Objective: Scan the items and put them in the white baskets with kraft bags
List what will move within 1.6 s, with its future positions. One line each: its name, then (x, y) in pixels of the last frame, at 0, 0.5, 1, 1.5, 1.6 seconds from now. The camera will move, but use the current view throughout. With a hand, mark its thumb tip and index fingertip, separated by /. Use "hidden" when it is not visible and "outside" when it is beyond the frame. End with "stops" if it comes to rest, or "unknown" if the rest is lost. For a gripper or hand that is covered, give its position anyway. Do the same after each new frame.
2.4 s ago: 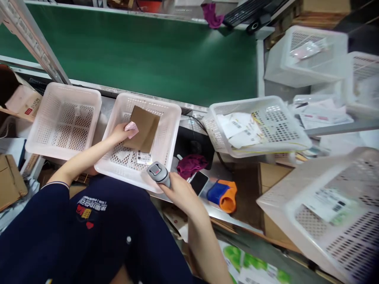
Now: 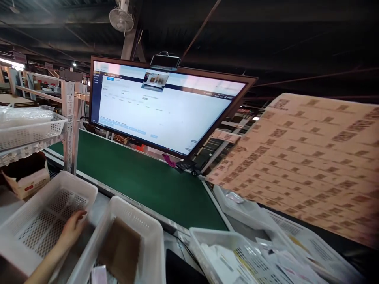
small pink box: (99, 275) (108, 256) (117, 236) (118, 243) (119, 242)
left hand: (86, 220)/(86, 214) outside (114, 240)/(117, 229) (121, 251)/(119, 220) (122, 257)/(120, 221)

